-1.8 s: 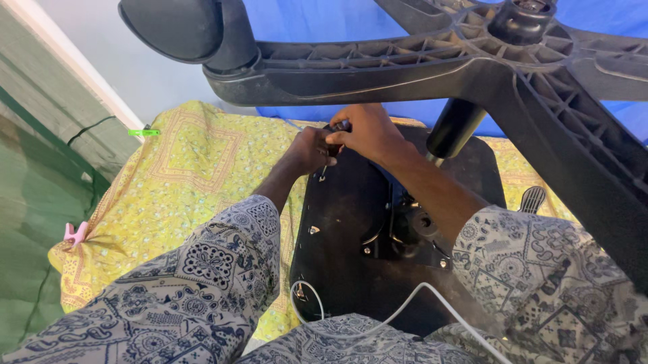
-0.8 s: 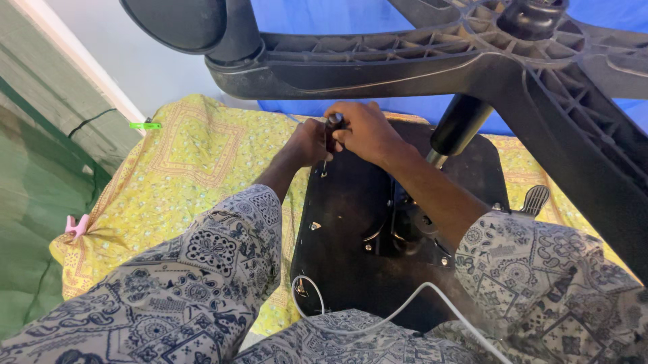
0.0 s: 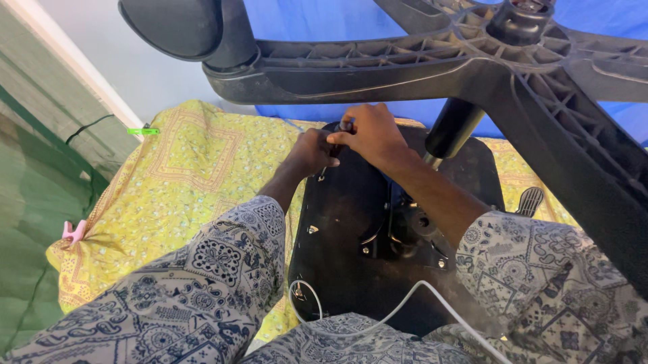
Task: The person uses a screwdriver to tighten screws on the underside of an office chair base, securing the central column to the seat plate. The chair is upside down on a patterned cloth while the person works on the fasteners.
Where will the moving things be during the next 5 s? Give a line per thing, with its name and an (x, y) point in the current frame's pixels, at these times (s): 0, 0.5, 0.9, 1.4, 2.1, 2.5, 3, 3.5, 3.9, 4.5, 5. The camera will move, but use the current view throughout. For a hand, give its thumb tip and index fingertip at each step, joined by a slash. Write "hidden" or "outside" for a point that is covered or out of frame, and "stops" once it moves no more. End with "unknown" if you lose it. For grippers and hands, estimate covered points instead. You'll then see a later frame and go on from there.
right hand: (331, 142)/(349, 130) (328, 138)/(354, 129) (324, 142)/(344, 133) (327, 137)/(326, 121) (330, 138)/(344, 129) (331, 135)/(336, 123) (330, 136)/(331, 122) (332, 138)/(328, 118) (325, 137)/(356, 136) (320, 138)/(348, 142) (327, 134)/(336, 125)

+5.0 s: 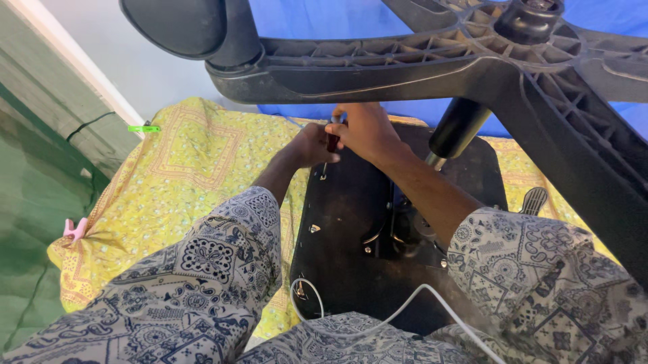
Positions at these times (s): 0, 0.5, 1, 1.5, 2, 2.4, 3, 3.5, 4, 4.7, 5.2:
screwdriver with dark red handle: (332, 145) (333, 145) (334, 146) (335, 144) (333, 148) (338, 149) (336, 152) stops
left hand: (335, 158)/(338, 145) (333, 157)/(343, 141) (334, 158)/(338, 148) (338, 160)/(335, 145) (338, 157)/(345, 151) (338, 165)/(347, 148) (339, 168)/(339, 154) (343, 168)/(340, 153) (334, 166)/(341, 151) (334, 165)/(339, 149) (325, 161)/(335, 148)
right hand: (329, 130)/(338, 121) (335, 131)/(326, 119) (332, 133)/(349, 139) (329, 130)/(342, 118) (330, 137)/(337, 130) (336, 122)/(359, 129) (333, 146)/(343, 134) (339, 135)/(360, 147) (347, 155)/(343, 144) (344, 161)/(341, 146) (340, 159)/(359, 166)

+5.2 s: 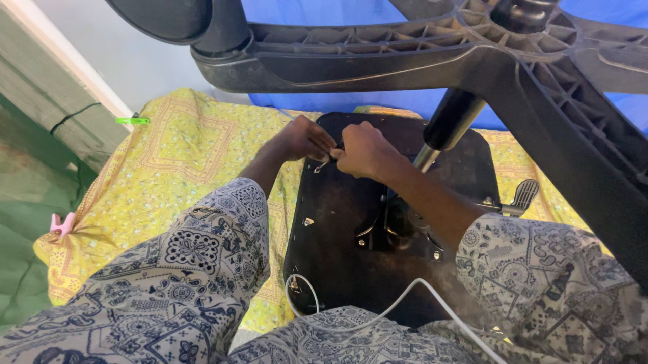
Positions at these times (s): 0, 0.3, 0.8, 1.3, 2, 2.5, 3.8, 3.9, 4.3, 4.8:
screwdriver with dark red handle: (335, 154) (330, 151) (326, 133) (328, 139) (328, 139) (331, 141) (334, 147) (337, 147) (334, 152) (345, 159)
left hand: (322, 159)/(332, 145) (330, 164)/(333, 153) (327, 149)/(334, 139) (338, 157)/(334, 144) (335, 154)/(328, 142) (332, 155)/(334, 144) (311, 179)/(316, 165) (312, 178)/(317, 165) (311, 175)/(317, 166) (306, 178)/(318, 166)
right hand: (336, 156)/(355, 163) (326, 140)/(345, 159) (335, 121)/(323, 99) (330, 125)/(325, 112) (323, 124)/(343, 114) (338, 137)/(338, 119) (340, 135)/(349, 130) (344, 135)/(340, 128) (344, 160)/(338, 151) (354, 155)/(362, 160)

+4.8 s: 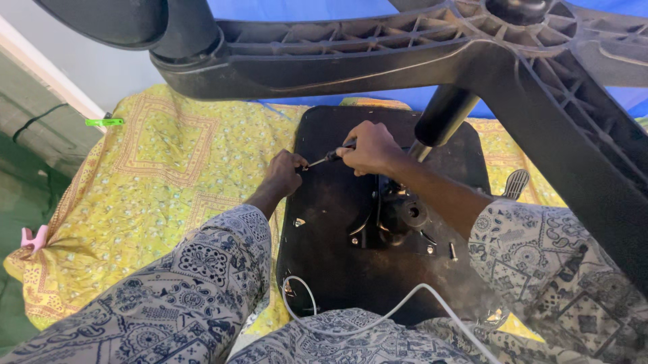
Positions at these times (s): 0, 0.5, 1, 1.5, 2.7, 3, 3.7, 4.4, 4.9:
screwdriver with dark red handle: (332, 156) (339, 180) (377, 205) (415, 205) (456, 227) (443, 231) (427, 220) (425, 208) (425, 203)
black office chair with wheeled base: (433, 128) (433, 128) (433, 128) (433, 128) (433, 128) (433, 128) (433, 128) (433, 128) (436, 110)
small metal bolt: (453, 250) hidden hidden hidden (433, 222) (417, 229) (394, 217) hidden hidden
left hand: (294, 176)/(305, 164) (306, 184)/(308, 166) (316, 175)/(318, 171) (344, 211)/(343, 184) (326, 157)/(327, 152) (356, 182)/(355, 176) (386, 201)/(390, 209) (417, 119)/(412, 85) (428, 132)/(428, 112)
right hand: (340, 151)/(349, 155) (342, 182)/(359, 203) (387, 226)/(378, 227) (423, 225)/(414, 216) (441, 227)/(439, 223) (422, 236)/(423, 234) (401, 225)/(411, 223) (383, 211)/(419, 202) (382, 201)/(422, 191)

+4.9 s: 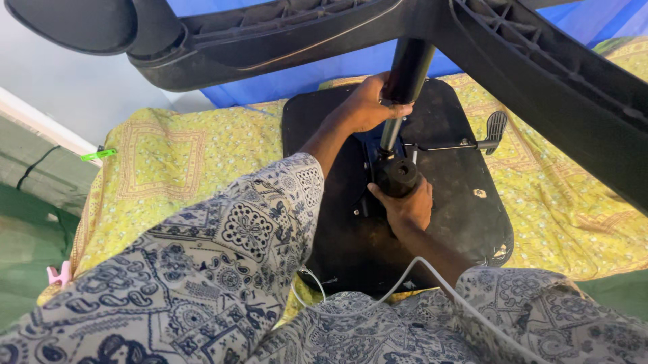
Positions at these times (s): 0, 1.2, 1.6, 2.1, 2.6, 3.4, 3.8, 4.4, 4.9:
screwdriver with dark red handle: (414, 187) (416, 184) (413, 183) (413, 178) (418, 179) (413, 168) (419, 183) (431, 178) (432, 180)
black office chair with wheeled base: (401, 89) (407, 88) (393, 83) (365, 90) (347, 104) (345, 95) (356, 105) (377, 108) (385, 110)
left hand: (409, 113)/(407, 92) (417, 106)/(401, 86) (402, 101)/(380, 85) (380, 102)/(361, 91) (367, 111)/(344, 100) (363, 101)/(337, 99) (370, 116)/(342, 114) (392, 129)/(364, 103) (401, 98)/(392, 77)
right hand: (370, 190)/(410, 174) (376, 187)/(406, 176) (376, 191)/(401, 165) (380, 189)/(396, 162) (389, 182)/(402, 166) (386, 169)/(398, 149) (393, 183)/(417, 163) (395, 174)/(426, 162) (398, 171)/(429, 174)

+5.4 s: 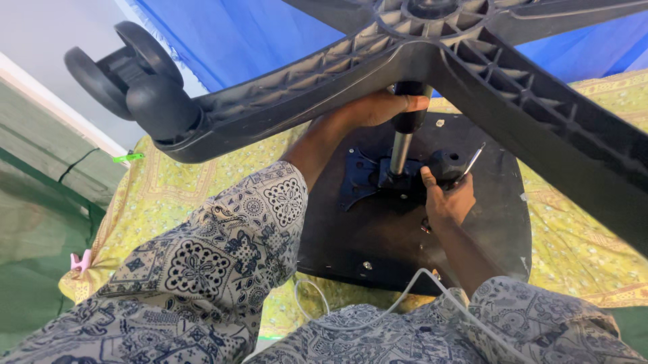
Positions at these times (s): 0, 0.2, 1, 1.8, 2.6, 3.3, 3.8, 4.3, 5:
screwdriver with dark red handle: (453, 186) (457, 182) (454, 180) (461, 206) (442, 225) (410, 228) (390, 224) stops
left hand: (428, 104)/(415, 91) (434, 99)/(419, 76) (365, 122)/(339, 96) (352, 223)/(331, 183) (349, 205)/(341, 183) (353, 204)/(340, 198) (353, 214)/(335, 194) (352, 214)/(343, 173) (348, 214)/(339, 171)
right hand: (423, 171)/(450, 173) (428, 165)/(453, 166) (424, 168)/(449, 170) (424, 208)/(481, 172) (426, 221)/(467, 211) (407, 223)/(408, 206) (369, 200)/(381, 207) (361, 214)/(371, 213) (362, 219)/(380, 207)

